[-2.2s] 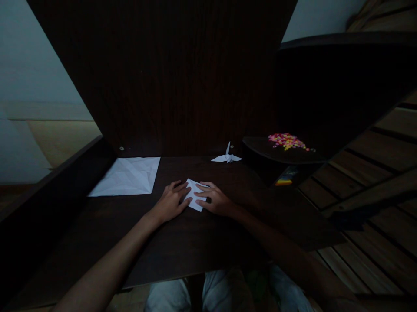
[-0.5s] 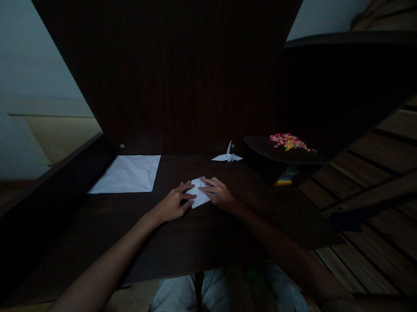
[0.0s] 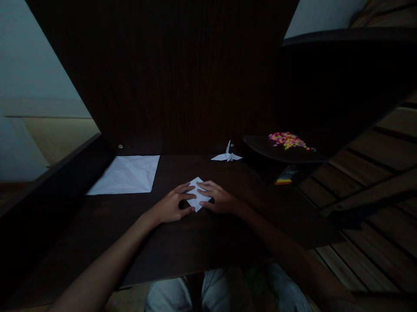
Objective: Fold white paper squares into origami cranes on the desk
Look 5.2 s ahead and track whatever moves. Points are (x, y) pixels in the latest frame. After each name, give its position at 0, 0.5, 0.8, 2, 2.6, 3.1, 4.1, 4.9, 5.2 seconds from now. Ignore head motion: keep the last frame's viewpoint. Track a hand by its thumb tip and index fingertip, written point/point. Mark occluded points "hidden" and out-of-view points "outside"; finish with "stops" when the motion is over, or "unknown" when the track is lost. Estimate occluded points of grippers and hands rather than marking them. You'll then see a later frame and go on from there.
left hand: (193, 210)/(198, 198) (193, 207)/(199, 199) (193, 206)/(198, 201) (193, 205)/(199, 201) (194, 205)/(199, 201) (194, 205)/(199, 198) (194, 206)/(199, 199) (194, 206)/(198, 190) (195, 206)/(197, 192)
right hand: (201, 206)/(195, 191) (200, 208)/(194, 191) (200, 207)/(196, 197) (200, 207)/(197, 199) stops

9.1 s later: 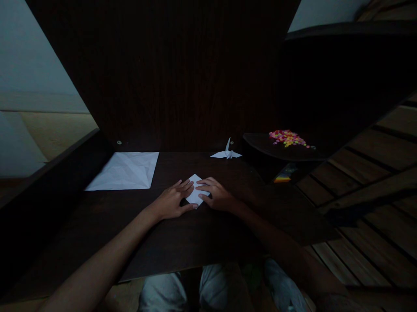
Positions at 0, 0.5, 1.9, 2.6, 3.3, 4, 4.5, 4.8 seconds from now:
left hand: (196, 208)/(198, 187) (190, 202)/(198, 193) (191, 196)/(195, 188) (192, 200)/(193, 190) (189, 196)/(190, 178) (193, 197)/(192, 188) (188, 187)/(185, 170) (185, 190)/(192, 187)
right hand: (200, 196)/(194, 190) (207, 189)/(198, 188) (199, 196)/(197, 187) (198, 199)/(196, 185) (199, 192)/(199, 181) (200, 190)/(198, 181) (201, 193)/(197, 187) (204, 195)/(194, 196)

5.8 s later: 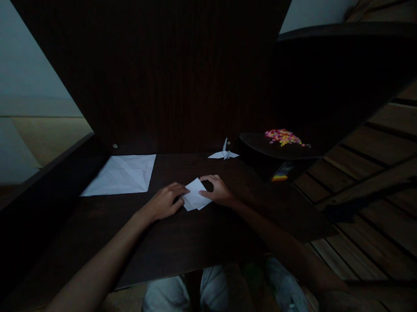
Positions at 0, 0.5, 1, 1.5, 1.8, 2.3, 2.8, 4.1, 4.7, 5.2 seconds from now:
left hand: (182, 199)/(191, 193) (185, 194)/(189, 185) (185, 196)/(190, 194) (188, 200)/(192, 202) (194, 206)/(195, 203) (196, 209)/(197, 191) (191, 205)/(192, 187) (198, 209)/(204, 193) (199, 208)/(203, 191) (199, 209)/(203, 200)
right hand: (200, 193)/(199, 182) (201, 192)/(197, 185) (203, 193)/(195, 193) (201, 191)/(196, 191) (199, 193)/(194, 193) (201, 192)/(195, 193) (213, 193)/(201, 191) (203, 188)/(203, 189) (206, 186)/(202, 187) (205, 188)/(201, 182)

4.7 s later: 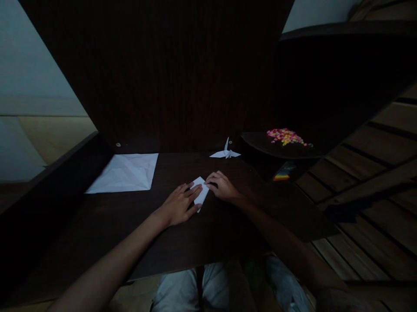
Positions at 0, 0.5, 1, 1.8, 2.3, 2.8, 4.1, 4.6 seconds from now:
left hand: (200, 206)/(204, 189) (200, 207)/(204, 199) (201, 206)/(205, 200) (201, 204)/(202, 186) (199, 206)/(202, 192) (198, 205)/(201, 193) (198, 196)/(194, 184) (194, 188)/(195, 191)
right hand: (207, 185)/(203, 185) (206, 186)/(202, 181) (206, 186)/(201, 176) (206, 192)/(196, 192) (211, 192)/(201, 190) (210, 189)/(204, 184) (202, 187)/(202, 185) (202, 189)/(204, 192)

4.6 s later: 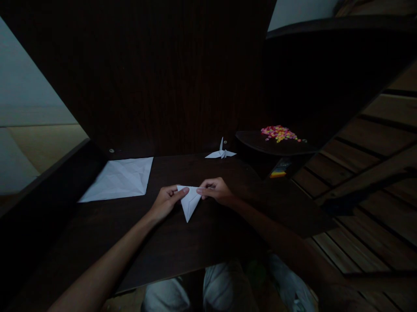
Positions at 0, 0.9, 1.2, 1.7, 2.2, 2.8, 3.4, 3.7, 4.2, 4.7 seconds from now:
folded white origami paper: (189, 200) (193, 199) (193, 191) (192, 189) (191, 191) (191, 184) (190, 180) (190, 178) (191, 184) (186, 190)
left hand: (189, 190)/(191, 194) (188, 189)/(189, 193) (191, 193)/(189, 180) (190, 193)/(187, 177) (185, 195)/(193, 186) (191, 197)/(191, 186) (190, 195)/(192, 189) (189, 190)/(190, 183) (192, 195)/(191, 181) (192, 193)/(191, 194)
right hand: (197, 191)/(200, 194) (194, 197)/(192, 187) (195, 192)/(196, 184) (193, 197)/(195, 187) (197, 196)/(193, 185) (196, 201)/(194, 190) (196, 195)/(194, 193) (197, 191)/(194, 175) (193, 196)/(195, 192) (192, 199)/(197, 200)

